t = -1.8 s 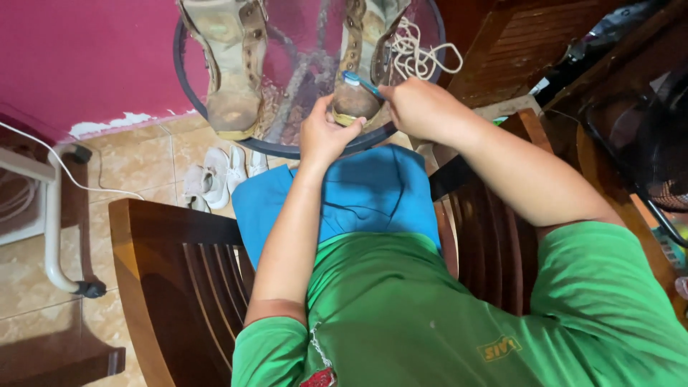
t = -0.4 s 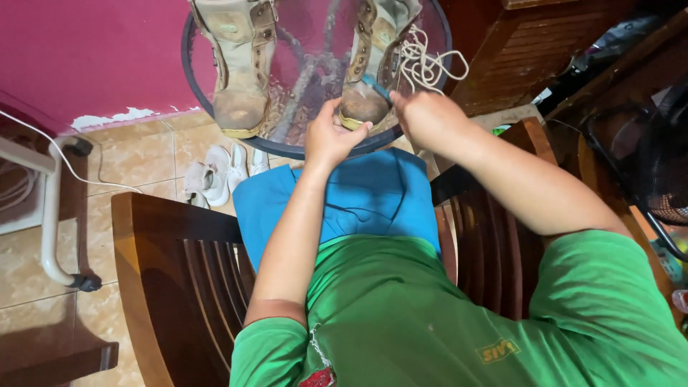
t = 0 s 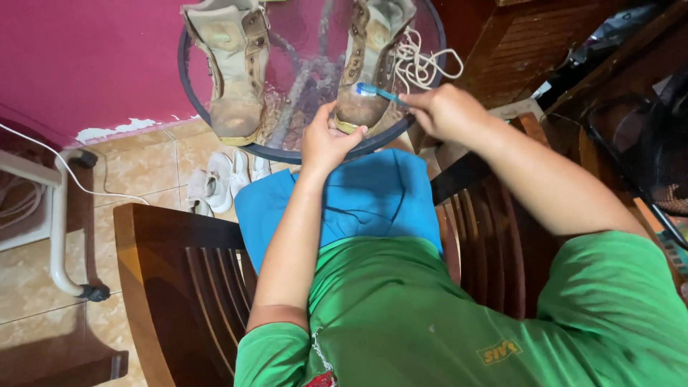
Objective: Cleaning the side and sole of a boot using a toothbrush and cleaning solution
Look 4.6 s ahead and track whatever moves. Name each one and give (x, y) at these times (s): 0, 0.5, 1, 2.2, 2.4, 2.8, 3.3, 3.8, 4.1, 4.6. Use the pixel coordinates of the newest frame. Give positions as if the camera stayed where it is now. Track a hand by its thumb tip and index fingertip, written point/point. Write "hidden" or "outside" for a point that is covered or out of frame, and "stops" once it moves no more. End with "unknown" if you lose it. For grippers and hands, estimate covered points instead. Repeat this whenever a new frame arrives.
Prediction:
blue toothbrush: (386, 95) (387, 105) (395, 100) (359, 109) (365, 117) (365, 87) (379, 110) (387, 107) (396, 99) (396, 92)
right hand: (411, 117)/(400, 106) (414, 121)/(401, 110) (414, 119)/(403, 109) (396, 109)/(377, 105) (405, 115)/(380, 113) (399, 93)/(378, 83) (410, 126)/(401, 119) (415, 122)/(402, 111) (422, 116)/(411, 106) (422, 107)/(410, 93)

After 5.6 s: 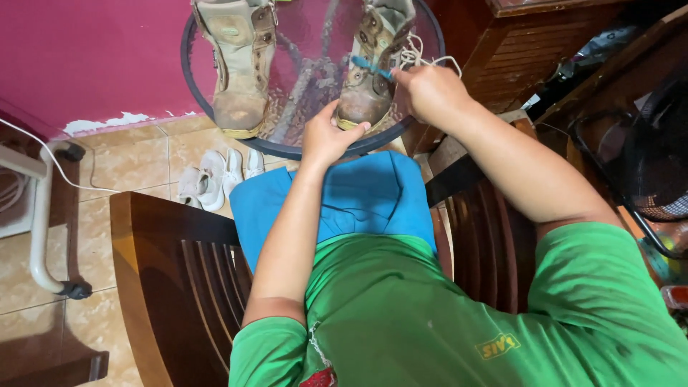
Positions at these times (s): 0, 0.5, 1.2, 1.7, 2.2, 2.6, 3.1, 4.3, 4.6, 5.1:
blue toothbrush: (377, 70) (370, 86) (365, 81) (383, 76) (379, 101) (415, 71) (402, 62) (403, 91) (401, 92) (400, 73)
right hand: (416, 97)/(395, 73) (404, 105)/(393, 92) (394, 86)/(384, 82) (416, 95)/(404, 80) (410, 115)/(404, 107) (434, 87)/(429, 76) (430, 70)/(419, 68) (426, 97)/(416, 91) (424, 101)/(413, 93) (424, 77)/(414, 68)

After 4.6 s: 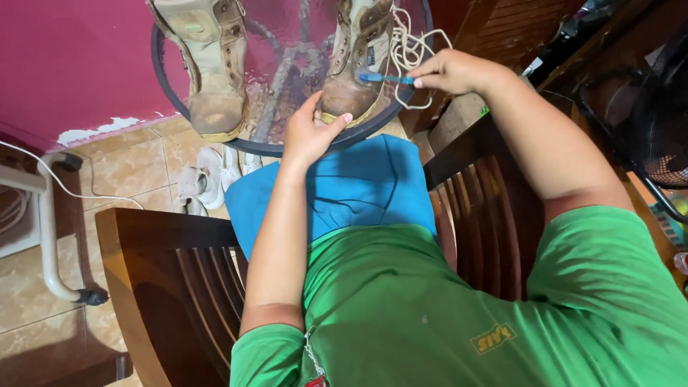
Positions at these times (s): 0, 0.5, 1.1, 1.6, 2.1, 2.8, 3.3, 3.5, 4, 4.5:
blue toothbrush: (390, 78) (386, 58) (377, 59) (383, 56) (382, 56) (406, 61) (392, 57) (395, 52) (387, 46) (382, 67)
worn tan boot: (359, 57) (360, 52) (359, 57) (358, 55) (358, 50) (360, 46) (351, 40) (347, 40) stops
left hand: (348, 117)/(324, 92) (348, 114)/(322, 90) (347, 116)/(323, 92) (347, 115)/(324, 91) (347, 112)/(324, 88) (349, 109)/(323, 86) (334, 94)/(329, 89) (331, 92)/(332, 95) stops
right hand: (416, 87)/(403, 79) (413, 60)/(402, 51) (402, 65)/(395, 57) (410, 63)/(400, 52) (409, 64)/(399, 58) (429, 69)/(419, 71) (414, 71)/(405, 76) (416, 63)/(406, 65) (409, 62)/(405, 67) (409, 75)/(399, 73)

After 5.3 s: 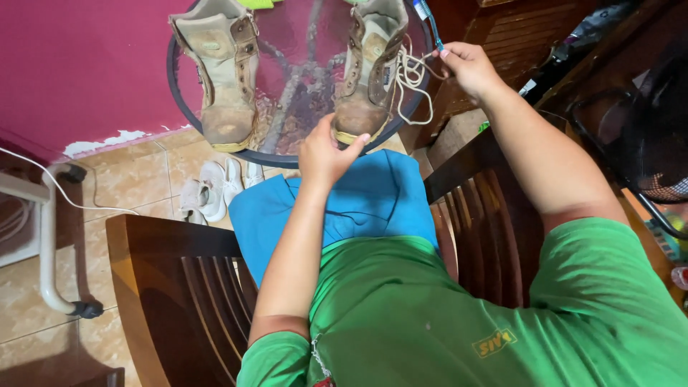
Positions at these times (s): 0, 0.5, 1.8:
blue toothbrush: (431, 26) (413, 49) (413, 45)
left hand: (366, 137)/(336, 114) (382, 157)/(353, 126) (403, 150)/(356, 105)
right hand: (441, 50)/(431, 54) (418, 68)/(411, 72) (406, 72)/(400, 73)

